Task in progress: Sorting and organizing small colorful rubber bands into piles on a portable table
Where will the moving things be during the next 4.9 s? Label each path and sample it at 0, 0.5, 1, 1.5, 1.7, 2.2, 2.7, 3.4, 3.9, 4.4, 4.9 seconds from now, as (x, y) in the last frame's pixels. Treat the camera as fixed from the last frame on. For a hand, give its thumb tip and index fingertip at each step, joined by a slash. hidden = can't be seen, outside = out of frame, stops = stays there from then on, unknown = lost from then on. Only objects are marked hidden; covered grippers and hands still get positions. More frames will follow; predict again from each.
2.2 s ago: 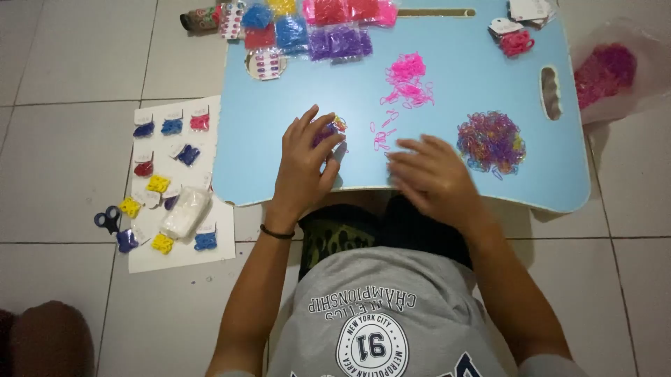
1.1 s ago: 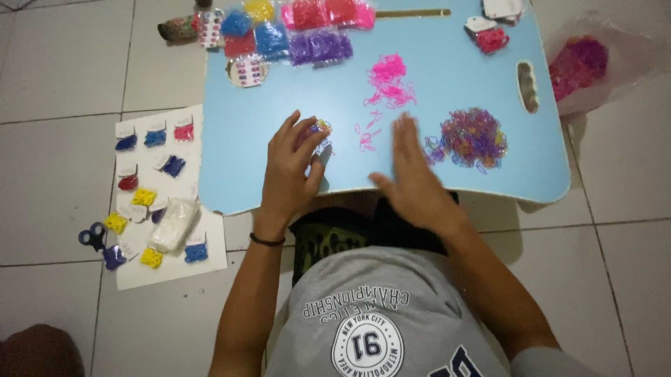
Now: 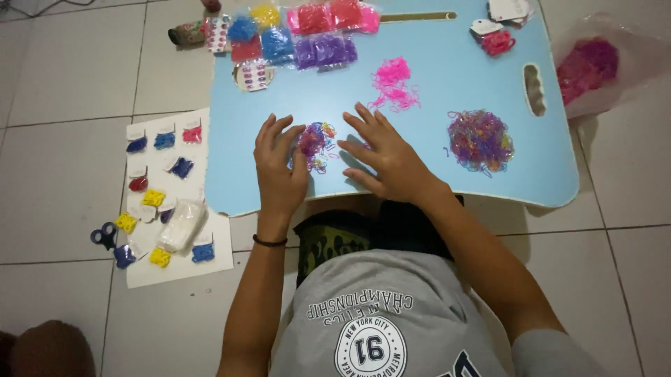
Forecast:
left hand: (297, 150)/(304, 129) (298, 150)/(306, 131) (301, 150)/(307, 131) (336, 165)/(342, 156) (331, 159)/(332, 138) (319, 163)/(327, 139) (321, 155)/(326, 145) (320, 160)/(326, 149) (322, 164)/(329, 157) (329, 169)/(338, 163) (328, 170)/(337, 166)
right hand: (347, 174)/(338, 143) (360, 151)/(362, 135) (356, 153)/(362, 134) (362, 145)/(367, 124) (360, 149)/(364, 125) (369, 171)/(345, 161) (365, 142)/(371, 125) (349, 167)/(354, 150) (349, 167)/(352, 147) (346, 181)/(340, 156) (354, 164)/(354, 149)

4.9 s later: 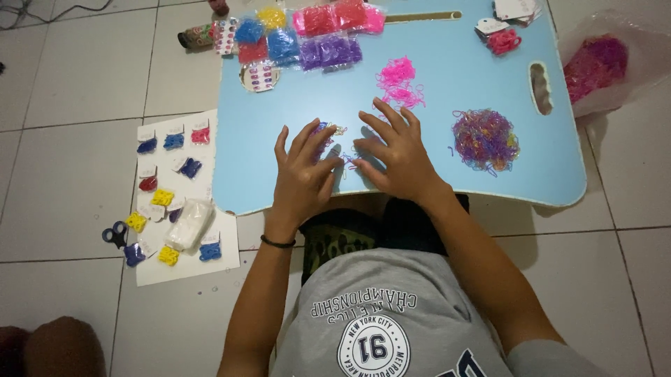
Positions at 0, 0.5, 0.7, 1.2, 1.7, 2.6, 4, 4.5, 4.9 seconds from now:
small clump of blue, purple and yellow rubber bands: (349, 164) (349, 164) (349, 164) (349, 164) (349, 164) (339, 168) hidden hidden (430, 158)
left hand: (333, 170)/(341, 166) (331, 173)/(344, 157) (325, 168)/(336, 143) (329, 165)/(334, 159) (312, 161)/(322, 153) (299, 156)/(308, 140) (293, 155)/(299, 134) stops
right hand: (358, 164)/(358, 149) (365, 161)/(355, 147) (355, 169)/(346, 152) (381, 137)/(379, 125) (362, 172)/(355, 166) (345, 168)/(343, 157) (343, 178)/(338, 169) (415, 165)/(413, 157) (369, 185)/(367, 162)

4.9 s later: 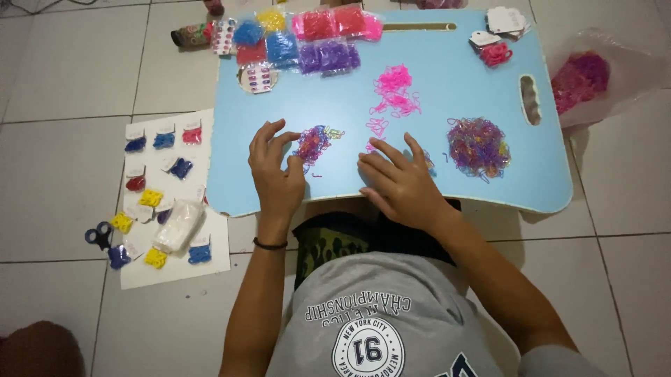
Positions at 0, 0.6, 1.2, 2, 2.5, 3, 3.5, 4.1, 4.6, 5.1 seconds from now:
left hand: (291, 159)/(298, 138) (292, 159)/(298, 138) (292, 159)/(299, 138) (292, 155)/(298, 135) (274, 149)/(276, 127) (276, 145)/(275, 126) (353, 160)/(349, 123) (330, 161)/(311, 114) (358, 147)/(346, 107) (344, 158)/(335, 117)
right hand: (365, 190)/(363, 166) (434, 166)/(434, 157) (397, 155)/(428, 103) (370, 160)/(385, 108) (295, 186)/(317, 118) (314, 151)/(304, 126) (382, 148)/(383, 121) (384, 147)/(388, 118) stops

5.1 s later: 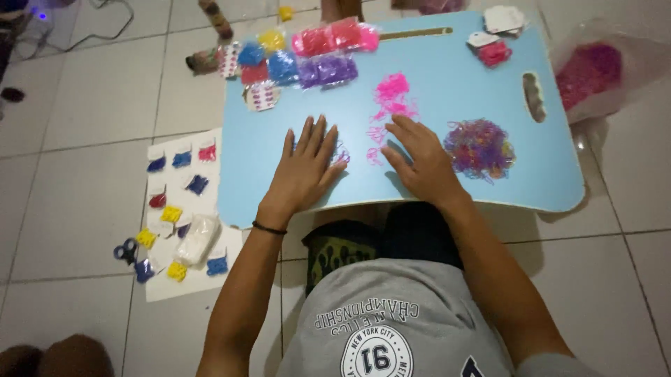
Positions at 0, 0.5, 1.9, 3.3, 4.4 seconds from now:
left hand: (344, 165)/(333, 126) (348, 145)/(330, 108) (361, 158)/(349, 119) (328, 165)/(326, 147) (327, 163)/(321, 134)
right hand: (382, 149)/(387, 123) (384, 148)/(386, 122) (391, 143)/(391, 123) (343, 167)/(341, 138) (334, 168)/(343, 131)

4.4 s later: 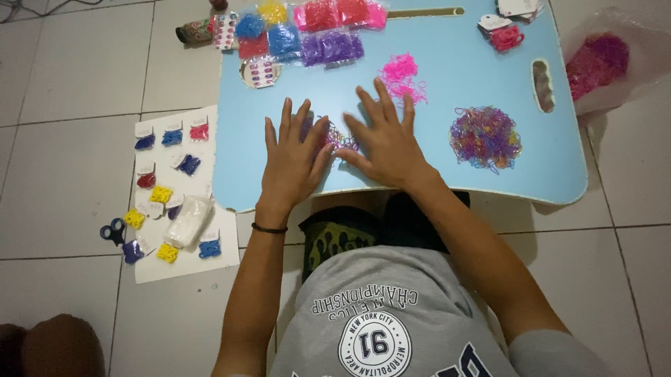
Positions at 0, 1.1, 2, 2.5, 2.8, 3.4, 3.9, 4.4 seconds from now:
left hand: (332, 147)/(326, 117) (332, 149)/(334, 122) (332, 152)/(335, 139) (332, 153)/(334, 127) (330, 149)/(328, 130) (324, 145)/(323, 118) (324, 147)/(328, 123) (327, 150)/(329, 134)
right hand: (339, 154)/(349, 115) (342, 162)/(347, 138) (337, 163)/(342, 123) (340, 161)/(345, 131) (347, 145)/(356, 121) (346, 149)/(352, 124) (342, 159)/(345, 131) (339, 166)/(338, 133)

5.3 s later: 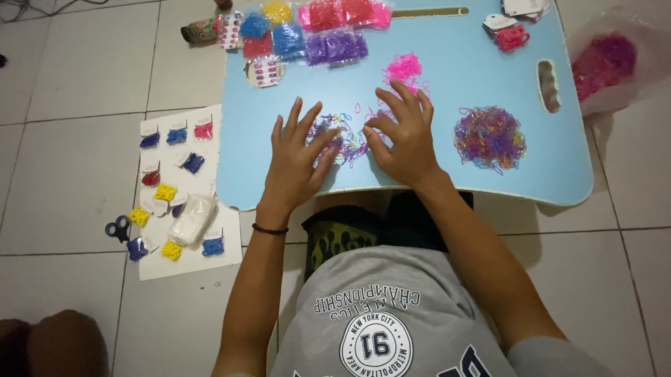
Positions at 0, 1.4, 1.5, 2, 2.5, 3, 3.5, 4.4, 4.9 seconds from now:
left hand: (334, 151)/(339, 131) (333, 155)/(336, 140) (332, 154)/(335, 139) (336, 159)/(343, 145) (335, 156)/(337, 142) (333, 156)/(336, 142) (334, 156)/(336, 142) (335, 161)/(345, 145) (340, 169)/(353, 152)
right hand: (367, 132)/(369, 128) (375, 146)/(360, 138) (375, 146)/(361, 139) (372, 148)/(357, 140) (369, 155)/(352, 148) (375, 142)/(367, 144) (375, 141)/(363, 134) (368, 150)/(360, 147) (375, 139)/(364, 140)

